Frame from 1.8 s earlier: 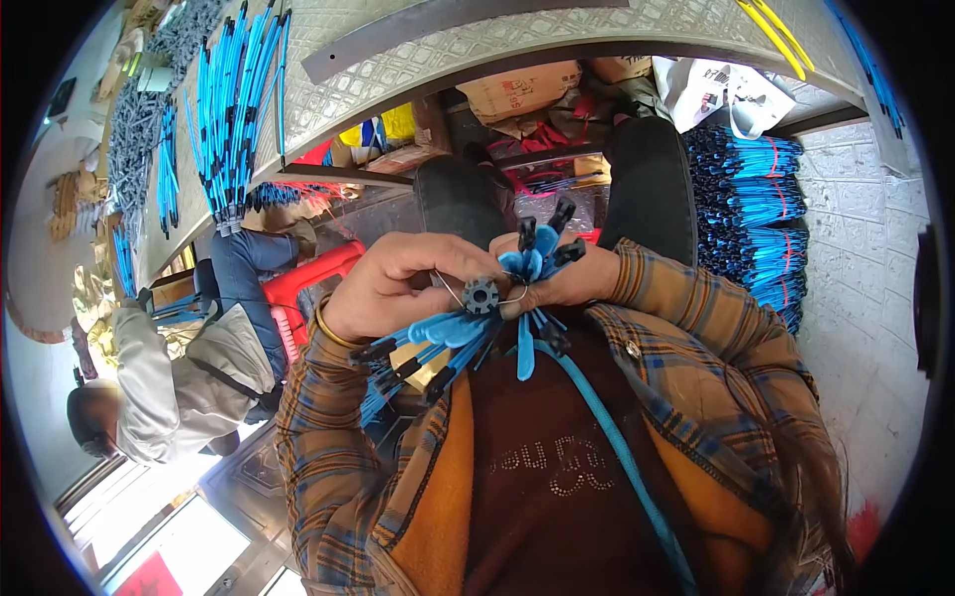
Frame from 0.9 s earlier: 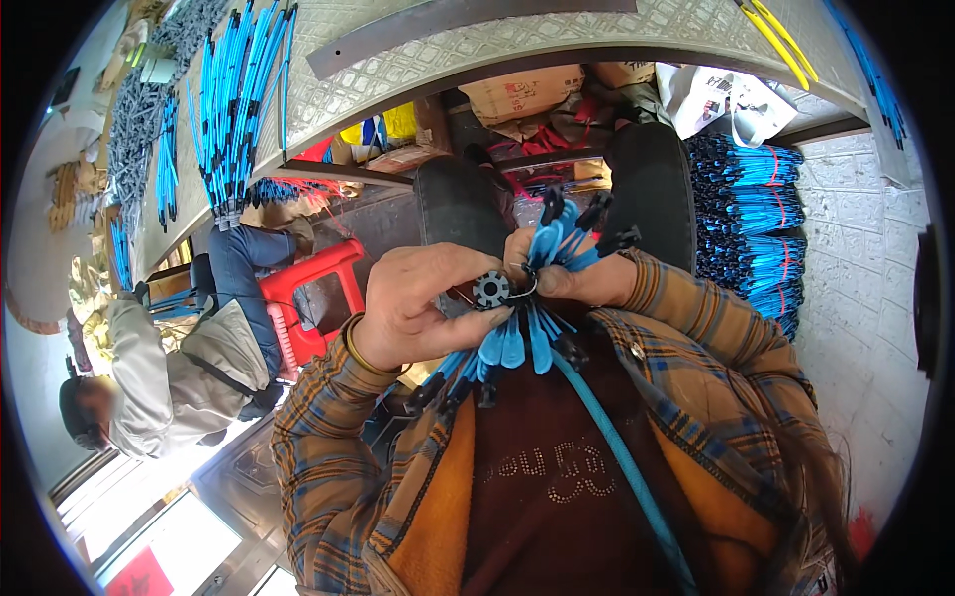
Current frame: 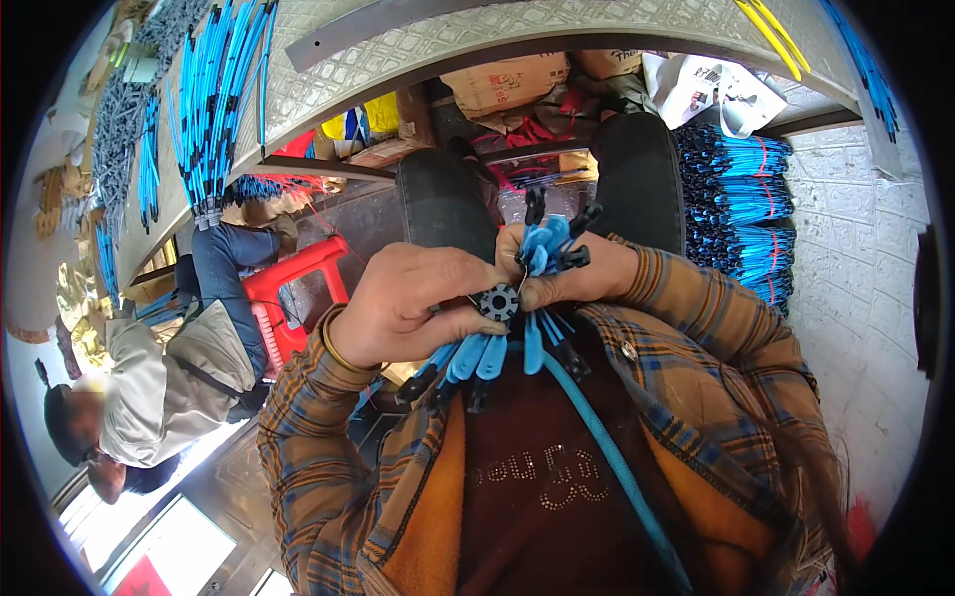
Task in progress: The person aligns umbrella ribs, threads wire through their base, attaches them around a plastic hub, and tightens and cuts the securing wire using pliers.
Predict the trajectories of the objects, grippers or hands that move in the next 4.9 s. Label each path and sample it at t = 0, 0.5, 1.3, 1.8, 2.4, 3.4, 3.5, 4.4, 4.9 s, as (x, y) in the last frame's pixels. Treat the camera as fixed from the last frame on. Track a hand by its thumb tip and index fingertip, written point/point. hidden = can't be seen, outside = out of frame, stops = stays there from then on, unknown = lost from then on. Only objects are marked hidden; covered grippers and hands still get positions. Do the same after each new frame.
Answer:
blue umbrella rib assembly with hub: (510, 313) (517, 335) (434, 142) (419, 210) (427, 188) (425, 201) (410, 195) (482, 171) (428, 198)
left hand: (496, 330)/(501, 288) (499, 364)/(506, 250) (453, 236)/(385, 164) (426, 216)/(410, 178) (445, 209)/(418, 163) (460, 201)/(435, 177) (455, 206)/(428, 183) (496, 204)/(464, 182) (460, 208)/(433, 183)
right hand: (520, 310)/(517, 278) (530, 340)/(501, 309) (449, 177)/(446, 147) (467, 236)/(447, 187) (460, 218)/(452, 202) (474, 202)/(452, 187) (482, 207)/(454, 185) (521, 174)/(511, 169) (482, 192)/(471, 176)

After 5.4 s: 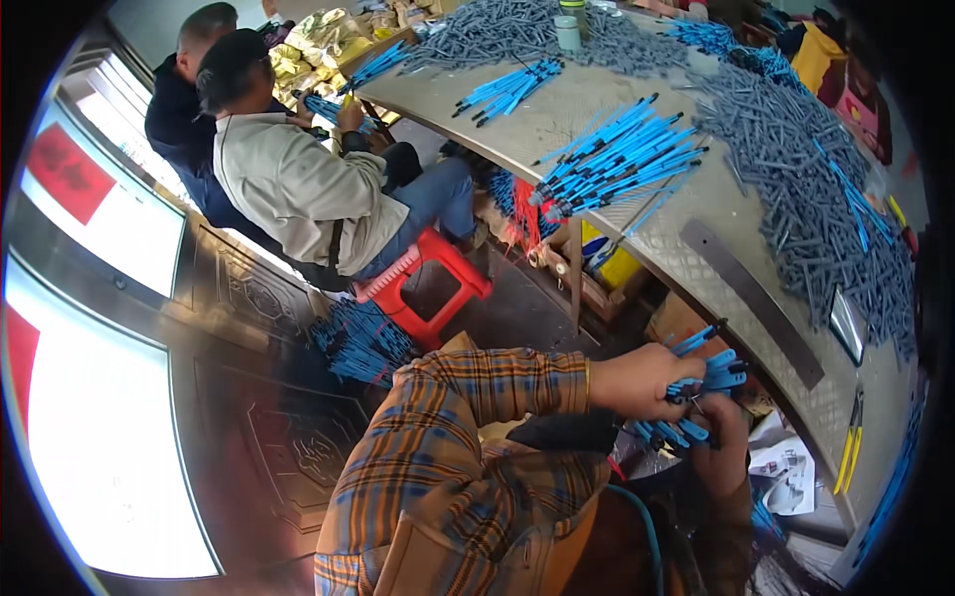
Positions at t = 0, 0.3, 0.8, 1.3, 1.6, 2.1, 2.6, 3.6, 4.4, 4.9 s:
blue umbrella rib assembly with hub: (686, 393) (692, 389) (707, 385) (696, 352) (701, 352) (672, 367) (670, 368) (665, 384) stops
yellow-handled pliers: (852, 438) (852, 438) (852, 438) (856, 420) (855, 442) (822, 456) (728, 395) (706, 449) (709, 437) (709, 429)
left hand: (683, 409)/(685, 386) (684, 407)/(691, 381) (697, 407)/(704, 386) (699, 382)/(695, 366) (696, 391)/(698, 374) (677, 410)/(700, 387) (673, 411)/(703, 380) (659, 426)/(690, 399) stops
right hand: (694, 418)/(699, 405) (695, 409)/(698, 395) (748, 423)/(749, 418) (841, 440)/(853, 432) (852, 451)/(865, 445) (798, 476)/(802, 469) (734, 426)/(746, 400) (700, 494)/(683, 458) (679, 494)/(676, 461) (675, 494)/(656, 468)

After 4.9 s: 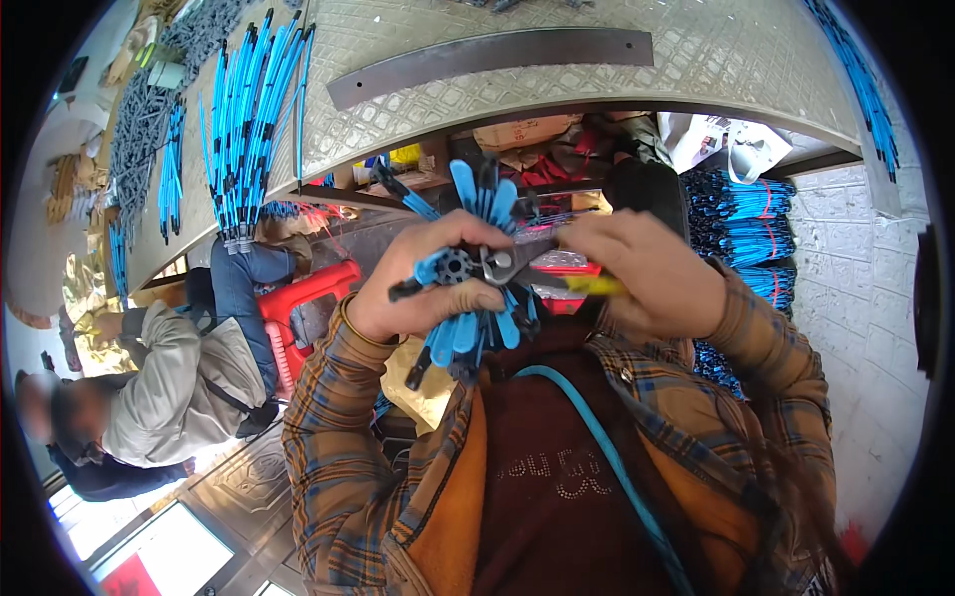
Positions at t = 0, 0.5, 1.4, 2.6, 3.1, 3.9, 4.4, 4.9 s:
blue umbrella rib assembly with hub: (455, 267) (470, 279) (463, 288) (472, 279) (461, 258) (313, 110) (242, 128) (246, 120)
yellow-handled pliers: (549, 265) (559, 292) (558, 286) (574, 246) (767, 97) (776, 70) stops
left hand: (500, 306)/(501, 240) (503, 324)/(520, 249) (500, 325)/(519, 251) (512, 290)/(512, 229) (449, 262)/(459, 201) (129, 230)/(117, 196) (239, 207)/(235, 204) (231, 245)/(248, 220)
right hand: (608, 330)/(571, 311) (598, 296)/(583, 320) (597, 286)/(593, 307) (618, 272)/(616, 240) (764, 141)/(782, 128) (444, 177)/(429, 146) (302, 112)/(311, 117) (322, 118)/(327, 98)

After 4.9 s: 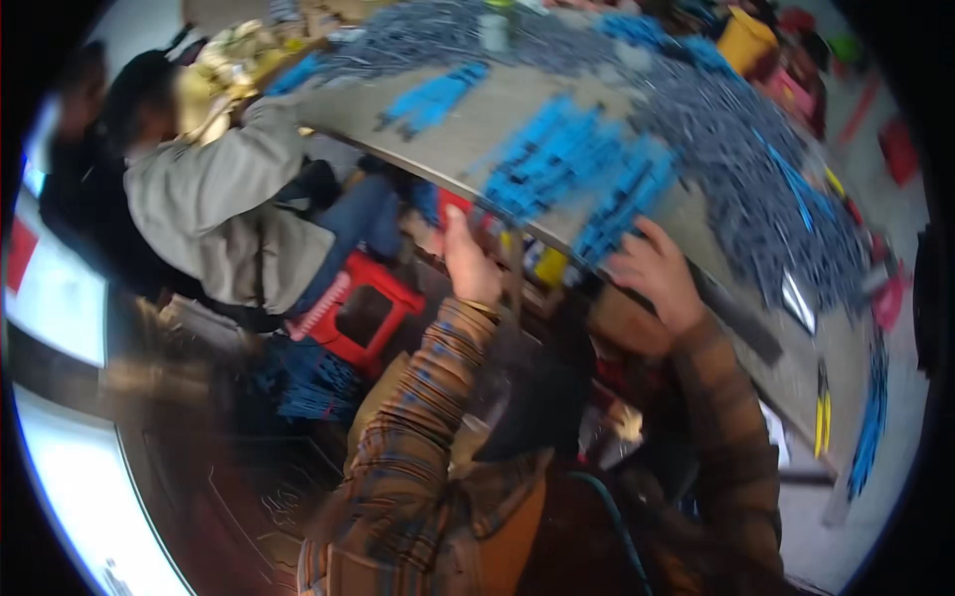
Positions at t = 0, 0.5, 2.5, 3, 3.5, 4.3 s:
bunch of loose blue umbrella ribs: hidden hidden hidden hidden (832, 286) (701, 366)
left hand: (455, 212)/(481, 214) (487, 200)/(493, 205) (641, 399)/(635, 394) (629, 400)/(627, 393) (628, 365)/(631, 358) (667, 317)/(675, 316)
right hand: (630, 244)/(626, 228) (609, 242)/(609, 230) unknown

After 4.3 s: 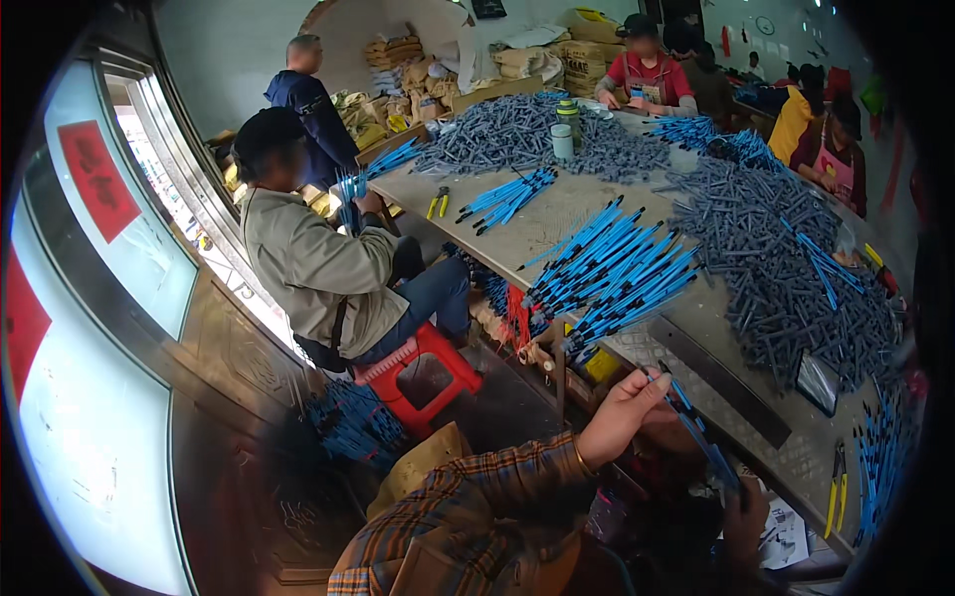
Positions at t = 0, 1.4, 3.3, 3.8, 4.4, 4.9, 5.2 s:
bunch of loose blue umbrella ribs: (698, 432) (670, 445) (672, 456) (681, 466) (706, 440) (653, 466) (678, 468)
left hand: (657, 381)/(668, 381) (641, 413)/(641, 410) (660, 436)/(661, 424) (672, 447)/(686, 435) (681, 398)/(684, 412) (645, 458)/(650, 469) (678, 462)/(700, 460)
right hand: (725, 499)/(731, 483) (705, 497)/(715, 488) (688, 522)/(713, 485) (688, 526)/(695, 517) (736, 513)/(752, 491) unknown

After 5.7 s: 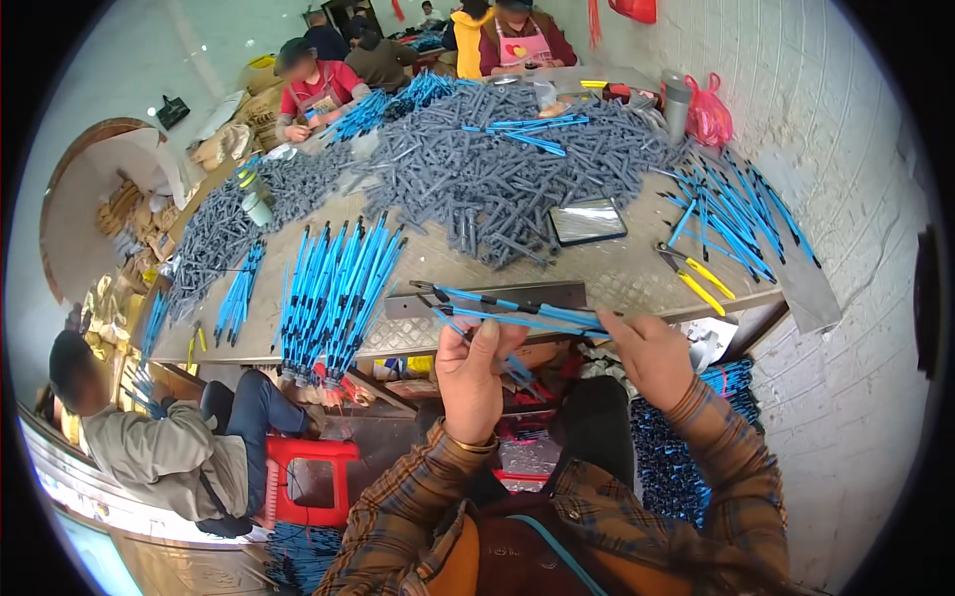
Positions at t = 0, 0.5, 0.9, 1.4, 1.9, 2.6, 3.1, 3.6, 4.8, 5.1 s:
bunch of loose blue umbrella ribs: (500, 355) (485, 360) (484, 363) (469, 391) (482, 336) (504, 382) (502, 365) (507, 349) (517, 339) (507, 345)
blue folding umbrella rib: (515, 308) (522, 337) hidden hidden hidden hidden hidden hidden hidden hidden
blue folding umbrella rib: hidden hidden hidden (697, 186) (542, 280) hidden hidden hidden hidden hidden
blue folding umbrella rib: hidden hidden hidden hidden hidden hidden (674, 183) (552, 316) hidden hidden
blue folding umbrella rib: hidden hidden hidden hidden hidden hidden hidden (719, 249) (569, 334) (566, 339)
left hand: (490, 336)/(481, 311) (458, 336)/(447, 320) (445, 361)/(437, 334) (449, 378)/(467, 356) (471, 312)/(468, 287) (451, 379)/(466, 369) (485, 340)/(501, 320) (480, 315)/(479, 296) (504, 311)/(511, 296) (483, 312)/(498, 304)
right hand: (631, 336)/(612, 308) (607, 364)/(587, 334) (647, 307)/(643, 291) (706, 220)/(715, 227) (639, 316)/(639, 300) (717, 245)/(722, 242) (708, 236)/(712, 231) (625, 361)/(624, 345) (629, 380)/(616, 374) (626, 387)/(615, 386)

